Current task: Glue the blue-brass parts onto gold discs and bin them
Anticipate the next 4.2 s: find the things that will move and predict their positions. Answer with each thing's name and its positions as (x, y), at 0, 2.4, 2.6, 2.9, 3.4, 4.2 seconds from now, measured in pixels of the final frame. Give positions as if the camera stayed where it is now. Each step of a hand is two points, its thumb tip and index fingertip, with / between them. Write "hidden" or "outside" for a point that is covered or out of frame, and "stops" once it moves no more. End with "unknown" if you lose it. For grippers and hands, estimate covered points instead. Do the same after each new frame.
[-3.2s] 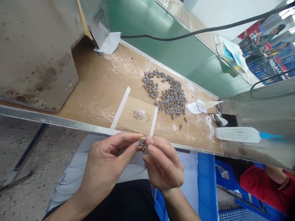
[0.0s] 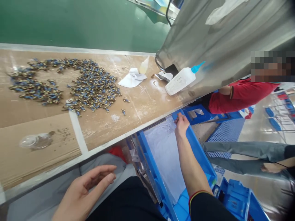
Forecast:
small blue-brass part: (124, 112) hidden (98, 127) (47, 143) (21, 147) (22, 151)
right hand: (176, 109)/(173, 112) (111, 124)/(107, 125) (97, 129)/(93, 127) (35, 151)/(23, 147) (10, 150)/outside (9, 153)/outside

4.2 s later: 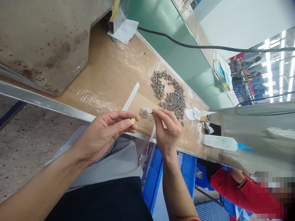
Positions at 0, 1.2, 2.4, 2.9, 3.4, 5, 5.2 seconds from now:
gold disc: (133, 121) (132, 121) (134, 121) (147, 133) (150, 136) (154, 137) (155, 139)
small blue-brass part: (151, 113) (150, 113) (156, 113) (157, 134) (157, 137) (158, 139) (157, 140)
left hand: (135, 120)/(137, 117) (136, 119)/(136, 116) (136, 120)/(137, 117) (148, 132)/(148, 129) (153, 135)/(151, 132) (157, 141)/(154, 133) (157, 141)/(159, 137)
right hand: (158, 114)/(151, 111) (156, 113)/(151, 111) (162, 114)/(158, 112) (162, 135)/(165, 134) (162, 139)/(163, 138) (162, 145)/(165, 142) unknown

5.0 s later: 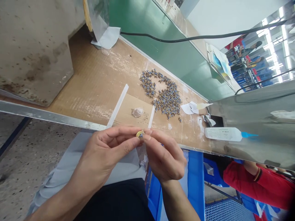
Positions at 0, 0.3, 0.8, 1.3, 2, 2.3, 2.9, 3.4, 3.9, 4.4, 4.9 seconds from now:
gold disc: (140, 134) (140, 136) (141, 137) (140, 137) (143, 140) (144, 143) (147, 142) (153, 142) stops
small blue-brass part: (142, 136) (142, 137) (142, 140) (141, 141) (146, 147) (146, 145) (146, 142) (154, 140) (154, 141) (154, 143) (149, 143)
left hand: (142, 138)/(140, 131) (143, 138)/(144, 134) (143, 142)/(134, 122) (142, 140)/(135, 121) (143, 143)/(138, 124) (147, 140)/(142, 128) (151, 145)/(149, 136) (155, 144)/(153, 138) (153, 146)/(150, 138) (150, 143)/(146, 138) (152, 141)/(146, 139)

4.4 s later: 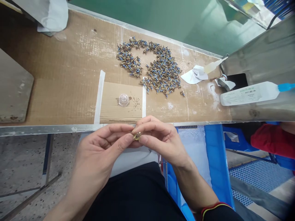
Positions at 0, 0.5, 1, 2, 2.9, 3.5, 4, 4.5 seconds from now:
gold disc: (137, 137) (135, 136) (131, 128) (133, 134) (133, 136) (135, 131) (137, 126) (145, 127)
small blue-brass part: (138, 134) (131, 136) (127, 129) (131, 142) (135, 145) (131, 137) (132, 130) (142, 123)
left hand: (135, 135)/(132, 129) (135, 133)/(131, 131) (133, 130)/(127, 127) (132, 138)/(126, 132) (124, 137)/(130, 131) (135, 132)/(131, 125) (138, 128)/(134, 123) (143, 129)/(139, 124)
right hand: (138, 140)/(136, 134) (136, 137)/(130, 134) (133, 128)/(130, 126) (137, 133)/(130, 132) (136, 135)/(135, 139) (138, 137)/(134, 134) (140, 133)/(138, 127) (147, 132)/(145, 125)

